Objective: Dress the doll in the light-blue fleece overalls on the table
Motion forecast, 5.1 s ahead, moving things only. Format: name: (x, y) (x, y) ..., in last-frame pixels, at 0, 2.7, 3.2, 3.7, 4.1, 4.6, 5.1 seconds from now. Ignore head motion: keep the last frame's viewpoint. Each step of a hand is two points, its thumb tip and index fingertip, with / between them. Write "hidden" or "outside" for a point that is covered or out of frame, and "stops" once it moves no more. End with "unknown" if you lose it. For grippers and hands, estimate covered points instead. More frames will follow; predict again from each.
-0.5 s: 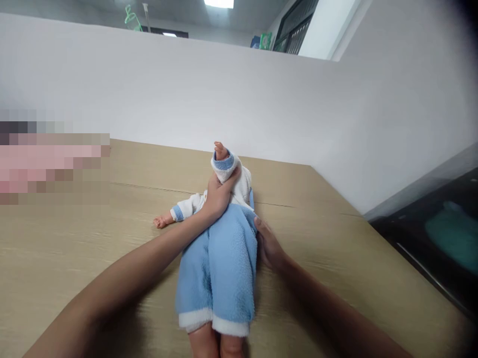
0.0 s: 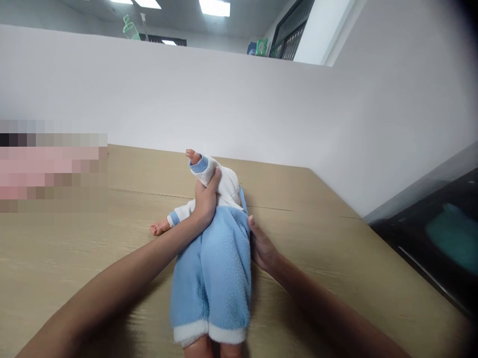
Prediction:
baby doll in light-blue fleece overalls: (217, 231) hidden hidden (179, 215) (189, 218) (204, 222) (207, 224)
right hand: (248, 214)/(227, 217) (216, 219)/(217, 215) (220, 224)/(219, 215) (187, 200)/(184, 189) (205, 208)/(202, 193) (213, 202)/(218, 204) (221, 201)/(218, 188)

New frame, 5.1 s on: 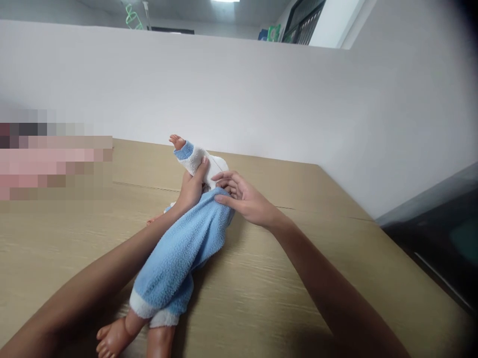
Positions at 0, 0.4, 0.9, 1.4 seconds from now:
baby doll in light-blue fleece overalls: (200, 219) (207, 222) (219, 237) (220, 241)
left hand: (213, 155)/(210, 163) (224, 162)/(222, 164) (257, 192)/(257, 176) (229, 214)/(234, 200)
right hand: (215, 196)/(213, 182) (249, 197)/(246, 193) (295, 226)/(264, 216) (280, 225)/(262, 236)

